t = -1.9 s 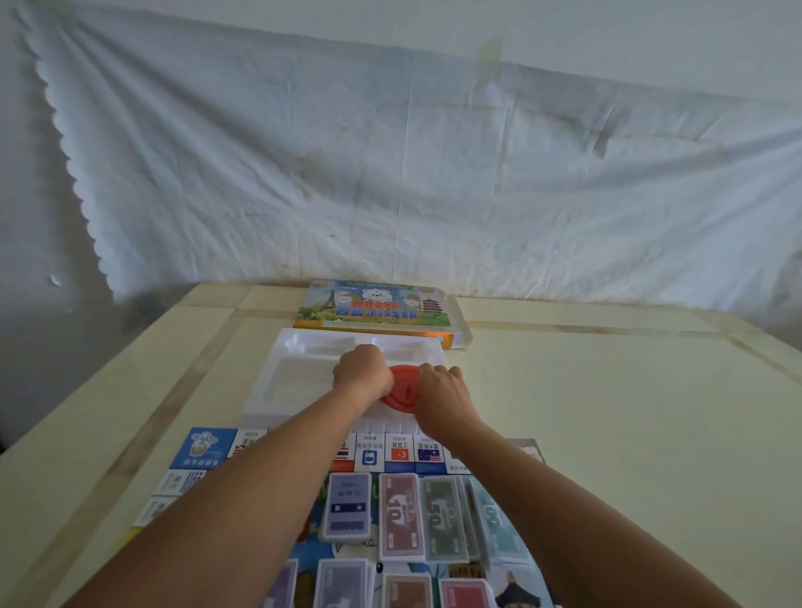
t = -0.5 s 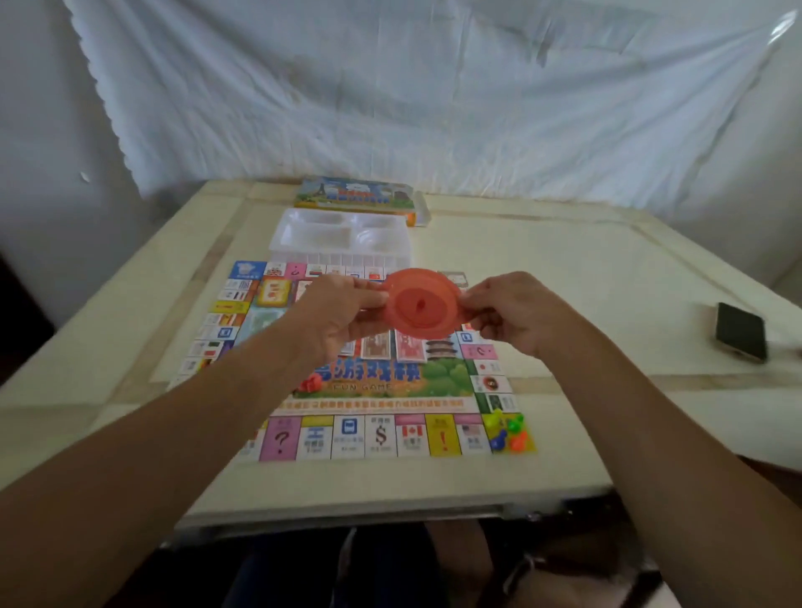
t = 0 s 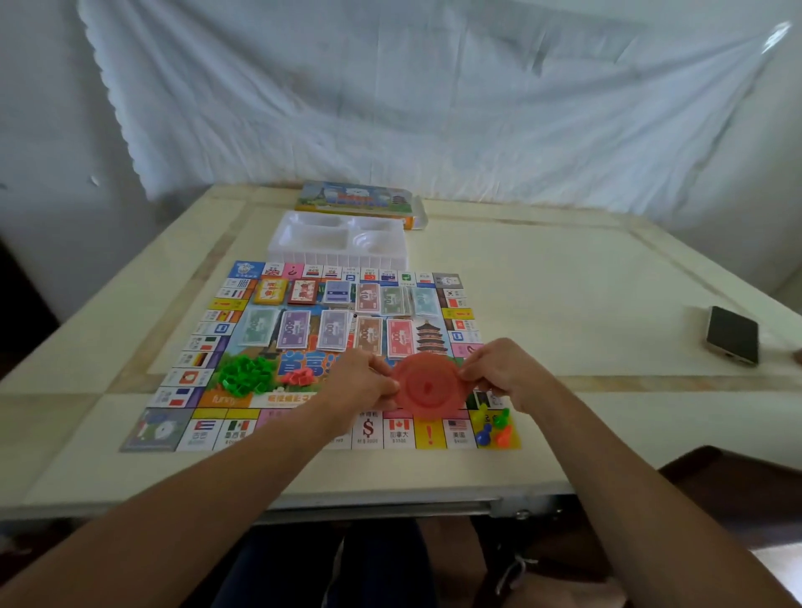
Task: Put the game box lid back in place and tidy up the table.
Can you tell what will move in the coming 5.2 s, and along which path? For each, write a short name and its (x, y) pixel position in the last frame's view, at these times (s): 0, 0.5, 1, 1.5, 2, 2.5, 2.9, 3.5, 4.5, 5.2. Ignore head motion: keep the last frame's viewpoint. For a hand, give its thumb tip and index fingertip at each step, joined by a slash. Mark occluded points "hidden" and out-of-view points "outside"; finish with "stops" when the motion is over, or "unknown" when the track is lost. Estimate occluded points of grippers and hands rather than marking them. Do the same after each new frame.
white plastic tray: (340, 239) (340, 239) (340, 239) (340, 239) (339, 236) (367, 191) (401, 183) (421, 196) (419, 72) (462, 87)
colorful board game box: (357, 202) (357, 202) (357, 202) (357, 202) (357, 202) (356, 204) (355, 205) (333, 218) (311, 175) (326, 188)
left hand: (395, 386)/(393, 377) (397, 384)/(393, 377) (374, 344)/(371, 342) (280, 235)/(283, 228) (279, 240)/(280, 243) (283, 198)/(295, 196) (350, 217)/(351, 202) (369, 228)/(396, 218) (335, 113)/(345, 111) (360, 130)/(367, 132)
right hand: (462, 378)/(462, 376) (458, 377)/(458, 375) (468, 348)/(466, 348) (400, 253)/(401, 248) (391, 244)/(396, 248) (422, 207)/(421, 207) (445, 195)/(450, 201) (466, 213)/(472, 220) (474, 96)/(476, 97) (530, 64)/(524, 61)

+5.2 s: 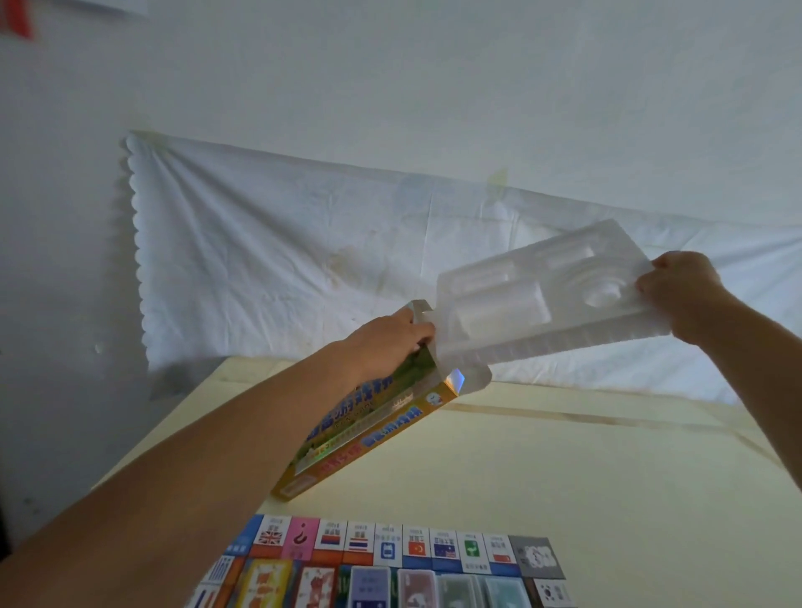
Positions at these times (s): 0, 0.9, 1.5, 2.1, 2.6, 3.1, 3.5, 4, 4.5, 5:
white plastic tray: (545, 295) (508, 324) (511, 323) (463, 361) hidden hidden hidden hidden hidden hidden
colorful board game box: (366, 411) (366, 415) (363, 406) (377, 407) (375, 385) (395, 388) (394, 384) (388, 391) stops
left hand: (418, 343)/(425, 343) (430, 352)/(429, 356) (435, 384)/(436, 358) (442, 387)/(448, 350) (428, 335)/(426, 304) (345, 301)/(337, 278) (346, 300)/(352, 287) (343, 282)/(341, 288) (348, 292)/(355, 285) (351, 301)/(355, 298)
right hand: (646, 282)/(633, 277) (597, 306)/(580, 305) (588, 275)/(581, 275) (484, 354)/(483, 357) (434, 352)/(442, 339) (463, 335)/(458, 285) (467, 334)/(460, 308) (459, 297)/(451, 305) (459, 301)/(449, 297) (457, 318)/(449, 315)

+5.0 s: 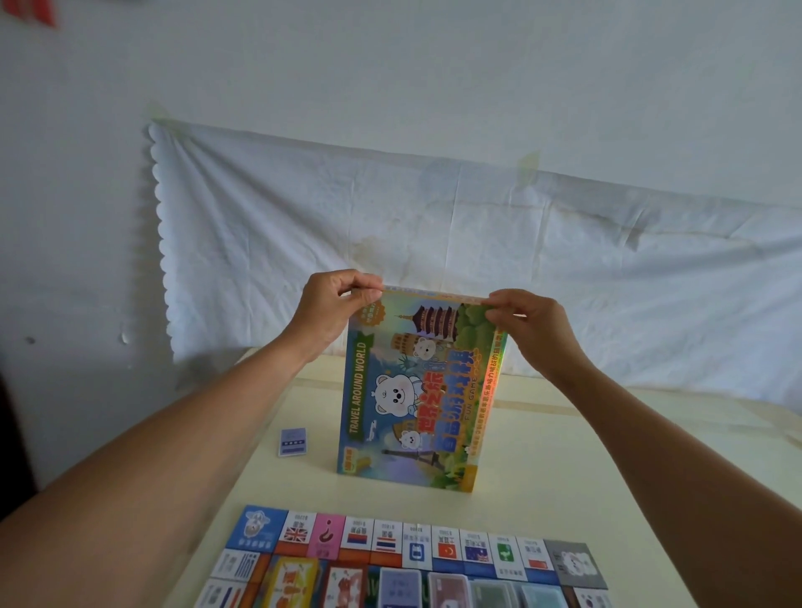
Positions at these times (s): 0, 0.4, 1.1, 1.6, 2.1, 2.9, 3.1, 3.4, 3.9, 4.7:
colorful board game box: (420, 389) (435, 346) (426, 438) stops
small purple game card: (292, 441) (292, 441) (292, 441) (292, 441) (294, 442) (353, 484) (386, 576) (400, 604) stops
left hand: (378, 290)/(383, 287) (346, 320)/(317, 292) (349, 454)/(337, 437) (303, 429)/(299, 415) (303, 450)/(286, 435) (346, 457)/(346, 443) (376, 538)/(379, 520) (375, 590)/(379, 536) outside/(400, 539) (337, 461)/(347, 448)
right hand: (492, 308)/(483, 305) (536, 312)/(535, 309) (517, 471)/(513, 468) (511, 454)/(507, 445) (404, 451)/(393, 445) (383, 455)/(384, 451) (409, 522)/(414, 535) (418, 560)/(432, 573) (409, 558)/(424, 561) (521, 494)/(514, 503)

